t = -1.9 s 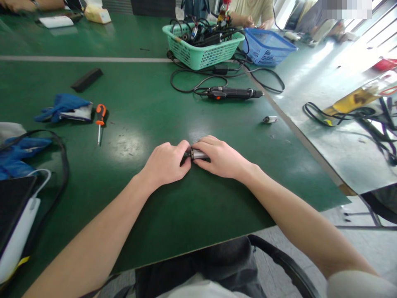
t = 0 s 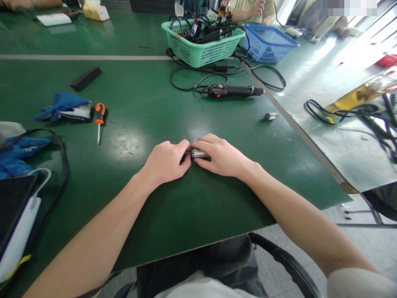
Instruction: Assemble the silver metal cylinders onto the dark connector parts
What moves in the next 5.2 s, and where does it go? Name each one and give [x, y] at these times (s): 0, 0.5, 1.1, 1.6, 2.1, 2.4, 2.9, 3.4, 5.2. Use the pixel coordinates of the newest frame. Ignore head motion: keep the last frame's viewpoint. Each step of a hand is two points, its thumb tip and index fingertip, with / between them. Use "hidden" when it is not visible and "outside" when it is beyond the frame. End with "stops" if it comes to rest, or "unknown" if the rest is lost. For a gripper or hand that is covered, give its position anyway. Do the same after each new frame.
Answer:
large silver metal cylinder: [200, 154] [201, 154] [201, 153] [201, 154] [201, 153] [201, 153] [201, 153] [201, 153] [232, 103]
right hand: [197, 158]/[190, 152] [197, 159]/[191, 152] [197, 159]/[191, 152] [197, 159]/[191, 152] [198, 158]/[192, 152] [199, 159]/[192, 151] [198, 159]/[191, 151] [198, 159]/[191, 151] [232, 106]/[229, 102]

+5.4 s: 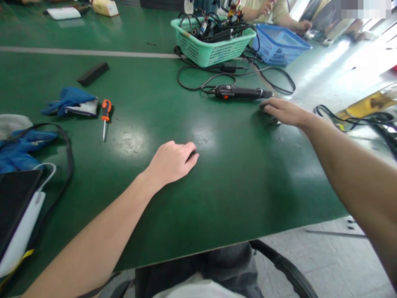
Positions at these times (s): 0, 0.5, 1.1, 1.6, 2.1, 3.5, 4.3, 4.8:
large silver metal cylinder: [266, 107] [233, 126] [191, 137] [198, 131] [198, 134] stops
small silver cylinder with dark end: [275, 121] hidden hidden [202, 140] [207, 152] [207, 156] stops
dark connector part: [192, 154] [185, 146] [179, 143] [188, 143] [189, 148] [191, 154] stops
left hand: [196, 155]/[192, 155] [186, 147]/[187, 146] [182, 141]/[183, 142] [184, 147]/[191, 128] [184, 148]/[192, 131] [192, 156]/[191, 155] stops
right hand: [265, 109]/[260, 107] [232, 132]/[227, 122] [192, 144]/[183, 129] [200, 145]/[195, 135] [208, 155]/[200, 150] [203, 158]/[196, 152] [201, 158]/[198, 156] [201, 159]/[199, 156]

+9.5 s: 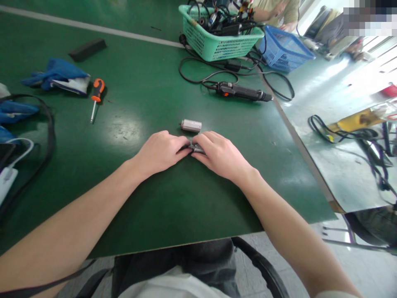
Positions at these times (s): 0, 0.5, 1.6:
small silver cylinder with dark end: [198, 148] [247, 138] [274, 134]
dark connector part: [184, 147] [181, 148] [177, 140]
left hand: [188, 149]/[183, 149] [189, 151]/[182, 149] [178, 141]/[178, 139]
right hand: [195, 153]/[191, 148] [245, 140]/[238, 136] [183, 132]/[182, 128]

